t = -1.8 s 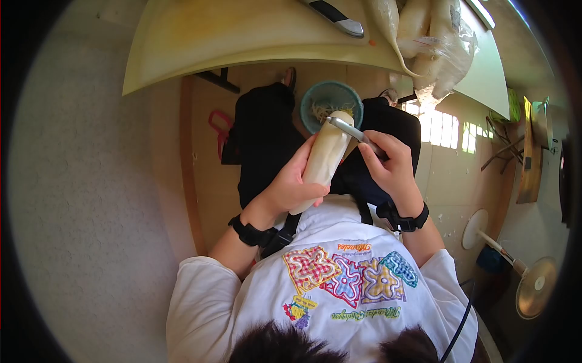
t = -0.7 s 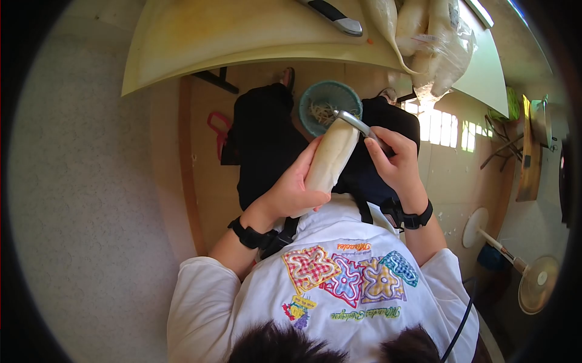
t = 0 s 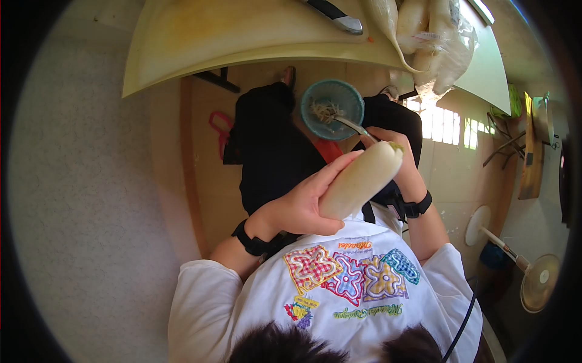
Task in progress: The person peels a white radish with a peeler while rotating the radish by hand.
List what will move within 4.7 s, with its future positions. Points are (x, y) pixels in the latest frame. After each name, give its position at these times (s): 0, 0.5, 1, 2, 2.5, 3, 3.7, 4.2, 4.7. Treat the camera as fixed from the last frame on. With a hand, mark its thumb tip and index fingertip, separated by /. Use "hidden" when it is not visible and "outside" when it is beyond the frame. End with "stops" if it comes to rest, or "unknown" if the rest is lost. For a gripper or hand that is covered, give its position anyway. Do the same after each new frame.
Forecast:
white radish: (360, 181) (338, 148) (334, 152) (334, 156) (327, 154) (319, 151) (315, 153) (317, 154) (317, 148)
metal vegetable peeler: (358, 129) (372, 112) (380, 110) (371, 120) (380, 118) (395, 107) (385, 106) (376, 120) (348, 163)
left hand: (340, 225)/(359, 152) (331, 192)/(332, 125) (327, 190)/(330, 128) (325, 191)/(333, 133) (321, 188)/(324, 131) (320, 181)/(318, 128) (308, 155)/(314, 125) (300, 134)/(315, 119) (300, 126)/(325, 121)
right hand: (362, 142)/(367, 134) (375, 126)/(376, 126) (370, 133)/(368, 127) (361, 142)/(363, 132) (369, 141)/(369, 135) (381, 125)/(382, 122) (378, 120)/(381, 113) (371, 136)/(367, 130) (356, 174)/(356, 161)

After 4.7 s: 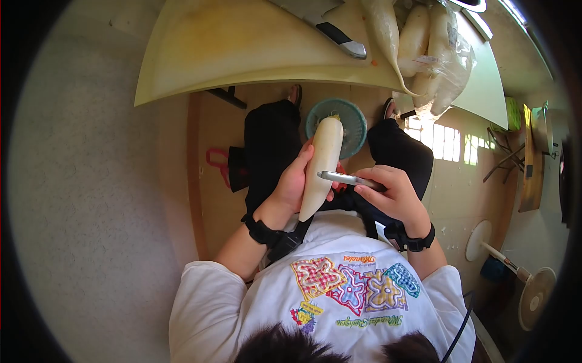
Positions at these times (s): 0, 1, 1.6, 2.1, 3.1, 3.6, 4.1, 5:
white radish: (322, 165) (321, 174) (321, 177) (319, 178) (316, 180) (316, 180) (316, 181) (324, 176)
metal vegetable peeler: (351, 180) (343, 173) (344, 172) (344, 168) (346, 160) (349, 156) (351, 154) (375, 134)
left hand: (308, 144)/(330, 141) (308, 151)/(325, 138) (310, 157)/(324, 142) (306, 156)/(324, 146) (305, 158)/(324, 148) (306, 160)/(321, 145) (307, 161)/(322, 146) (314, 157)/(330, 141)
right hand: (358, 190)/(358, 178) (351, 181)/(350, 170) (351, 182)/(350, 171) (351, 177)/(351, 167) (352, 170)/(355, 161) (354, 167)/(357, 157) (355, 163)/(359, 155) (378, 144)/(381, 142)

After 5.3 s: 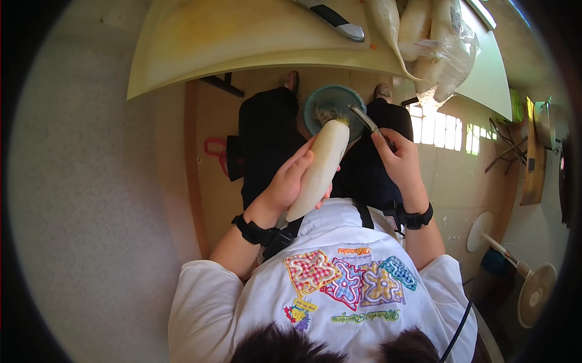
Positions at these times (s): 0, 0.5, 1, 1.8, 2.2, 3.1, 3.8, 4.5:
white radish: (321, 169) (320, 170) (324, 173) (321, 168) (321, 164) (322, 168) (326, 175) (330, 179)
metal vegetable peeler: (371, 125) (361, 145) (353, 154) (364, 145) (340, 175) (356, 149) (366, 140) (372, 131)
left hand: (310, 149)/(328, 132) (305, 147)/(330, 140) (312, 150)/(339, 149) (308, 144)/(336, 146) (305, 141)/(332, 145) (308, 145)/(330, 135) (313, 151)/(333, 138) (319, 159)/(341, 143)
right hand: (375, 136)/(377, 134) (352, 161)/(351, 145) (352, 163)/(350, 155) (363, 159)/(368, 155) (346, 185)/(350, 174) (357, 165)/(363, 155) (367, 153)/(373, 146) (373, 143)/(378, 141)

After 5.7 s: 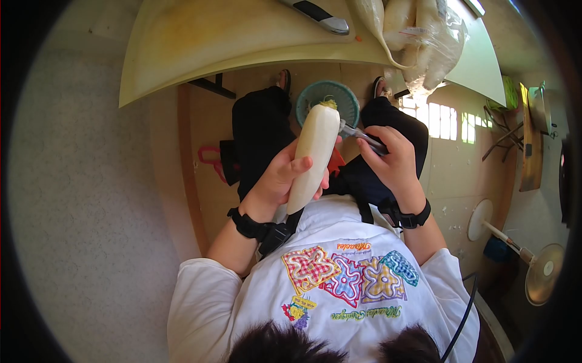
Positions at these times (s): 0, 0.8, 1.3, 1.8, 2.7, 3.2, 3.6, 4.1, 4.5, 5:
white radish: (314, 156) (312, 160) (316, 158) (319, 145) (320, 154) (318, 157) (319, 158) (318, 161) (318, 166) (339, 184)
metal vegetable peeler: (362, 137) (370, 120) (375, 118) (377, 120) (344, 160) (343, 158) (349, 146) (352, 143) (356, 136) (356, 127)
left hand: (309, 158)/(334, 139) (304, 161)/(329, 143) (309, 159)/(330, 147) (320, 136)/(332, 120) (305, 130)/(328, 122) (304, 132)/(327, 122) (303, 136)/(328, 134) (303, 135)/(330, 132) (306, 143)/(329, 129) (328, 168)/(347, 146)
right hand: (361, 141)/(367, 133) (374, 130)/(380, 122) (372, 135)/(377, 127) (378, 138)/(381, 134) (354, 169)/(354, 156) (349, 167)/(350, 155) (352, 158)/(355, 148) (354, 153)/(358, 143) (360, 147)/(365, 138) (364, 141)/(367, 133)

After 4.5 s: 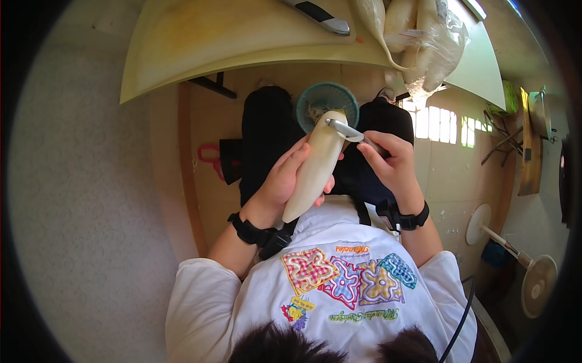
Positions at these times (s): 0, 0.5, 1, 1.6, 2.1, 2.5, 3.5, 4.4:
white radish: (317, 165) (337, 183) (330, 172) (319, 158) (318, 159) (319, 159) (319, 166) (327, 173)
metal vegetable peeler: (356, 136) (356, 128) (370, 117) (343, 166) (342, 161) (343, 158) (352, 147) (379, 121)
left hand: (305, 142)/(328, 129) (326, 166)/(346, 145) (319, 152)/(340, 132) (307, 139)/(324, 123) (304, 140)/(321, 122) (305, 140)/(322, 122) (307, 147)/(324, 129) (317, 157)/(337, 136)
right hand: (359, 147)/(364, 138) (363, 142)/(366, 134) (373, 132)/(374, 129) (351, 175)/(353, 163) (350, 169)/(350, 159) (351, 166)/(349, 155) (360, 156)/(362, 148) (384, 134)/(382, 132)

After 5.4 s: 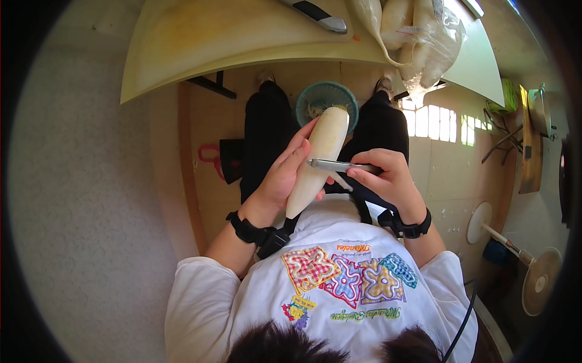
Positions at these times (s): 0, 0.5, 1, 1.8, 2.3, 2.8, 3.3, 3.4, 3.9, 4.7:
white radish: (319, 160) (319, 157) (318, 159) (320, 163) (316, 157) (316, 158) (318, 163) (317, 162) (317, 162) (323, 171)
metal vegetable peeler: (343, 167) (346, 154) (349, 148) (385, 112) (342, 165) (340, 167) (376, 112) (376, 115) (365, 135) (370, 113)
left hand: (304, 139)/(319, 122) (304, 136)/(317, 118) (302, 138)/(318, 118) (304, 143)/(327, 124) (297, 134)/(315, 119) (299, 137)/(314, 119) (301, 141)/(320, 127) (298, 136)/(320, 122) (306, 136)/(318, 119) (308, 149)/(325, 131)
right hand: (350, 174)/(354, 165) (352, 163)/(355, 154) (356, 155)/(360, 147) (390, 128)/(387, 129) (351, 174)/(354, 165) (346, 177)/(351, 167) (382, 122)/(379, 127) (382, 125)/(381, 129) (373, 147)/(370, 145) (379, 127)/(378, 128)

